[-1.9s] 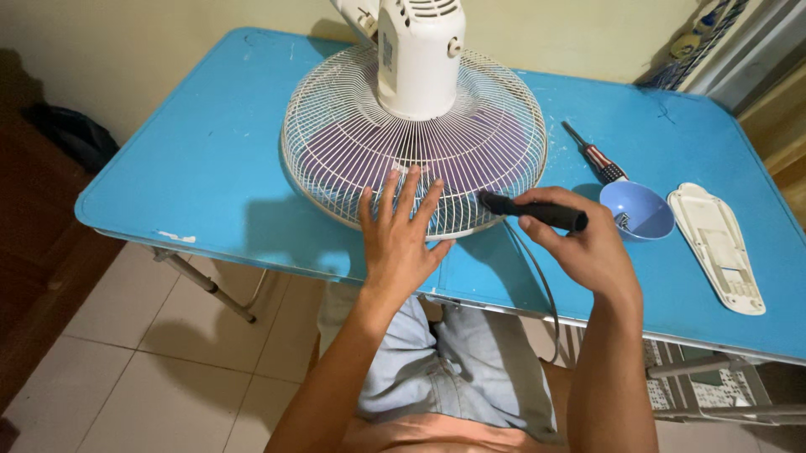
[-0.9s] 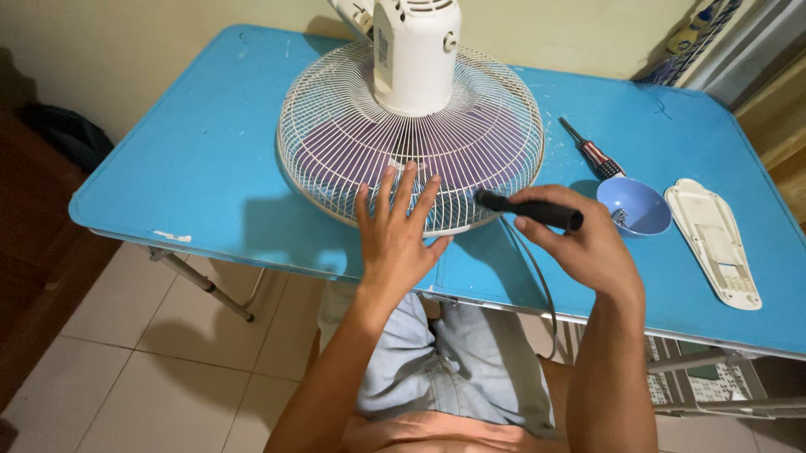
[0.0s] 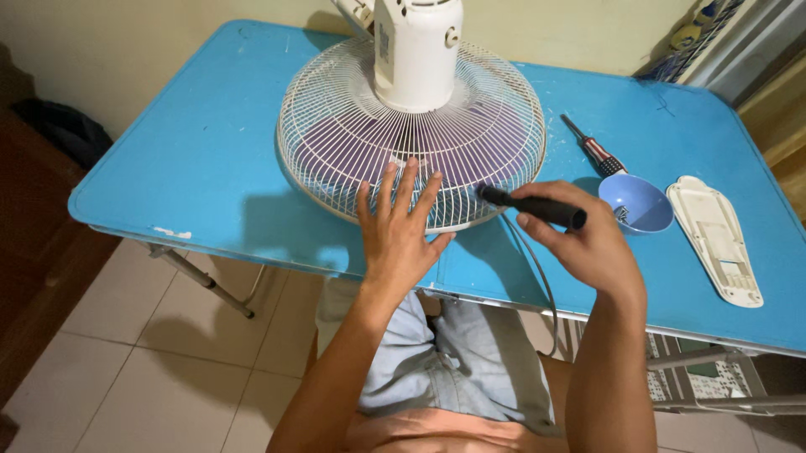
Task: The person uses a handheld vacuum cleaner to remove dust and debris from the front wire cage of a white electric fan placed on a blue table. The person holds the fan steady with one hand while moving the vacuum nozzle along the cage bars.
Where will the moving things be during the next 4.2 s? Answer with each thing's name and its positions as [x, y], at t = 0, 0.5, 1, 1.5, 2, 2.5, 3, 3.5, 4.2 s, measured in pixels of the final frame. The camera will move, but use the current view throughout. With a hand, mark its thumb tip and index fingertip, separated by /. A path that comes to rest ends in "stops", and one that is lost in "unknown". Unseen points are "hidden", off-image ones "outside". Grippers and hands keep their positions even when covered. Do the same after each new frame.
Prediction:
black brush nozzle: [531, 205] [527, 209] [527, 219] [536, 203] [538, 190] [537, 179] [534, 176] [541, 189] [548, 184]
left hand: [450, 236]/[439, 175] [450, 236]/[439, 175] [450, 235]/[440, 175] [458, 232]/[447, 175] [458, 237]/[448, 174] [429, 240]/[427, 163] [446, 233]/[438, 163] stops
right hand: [521, 221]/[520, 195] [514, 225]/[514, 198] [516, 235]/[509, 212] [524, 215]/[521, 194] [529, 201]/[531, 177] [528, 190]/[531, 170] [528, 192]/[532, 168] [532, 194]/[532, 179] [538, 192]/[543, 174]

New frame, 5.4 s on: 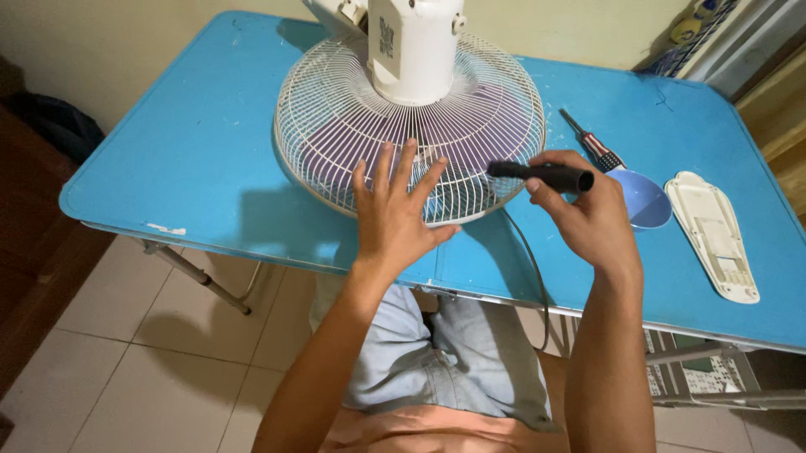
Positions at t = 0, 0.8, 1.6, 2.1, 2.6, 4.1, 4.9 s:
left hand: [454, 229]/[444, 159] [450, 231]/[440, 159] [450, 231]/[440, 160] [453, 230]/[440, 164] [452, 231]/[440, 165] [457, 227]/[444, 163] [434, 230]/[440, 162]

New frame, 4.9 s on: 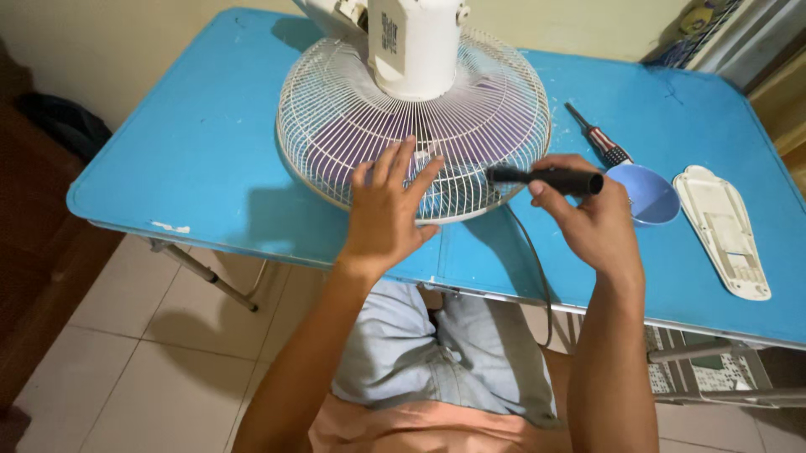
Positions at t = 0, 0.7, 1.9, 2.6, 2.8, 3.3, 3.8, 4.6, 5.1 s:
left hand: [437, 228]/[442, 159] [442, 229]/[442, 156] [451, 223]/[448, 153] [453, 224]/[451, 155] [454, 225]/[452, 153] [455, 224]/[452, 153] [463, 223]/[457, 152] [457, 230]/[454, 163] [448, 225]/[446, 160]

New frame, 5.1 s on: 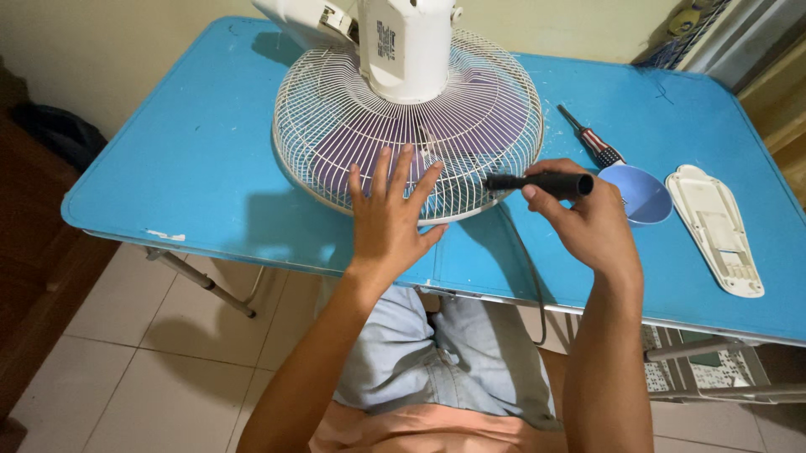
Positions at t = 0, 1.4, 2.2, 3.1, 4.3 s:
black brush nozzle: [539, 182] [536, 179] [532, 175] [532, 166] [530, 166]
right hand: [527, 190]/[530, 175] [522, 188]/[526, 170] [517, 183]/[520, 169] [518, 176]/[523, 160] [518, 178]/[524, 160]

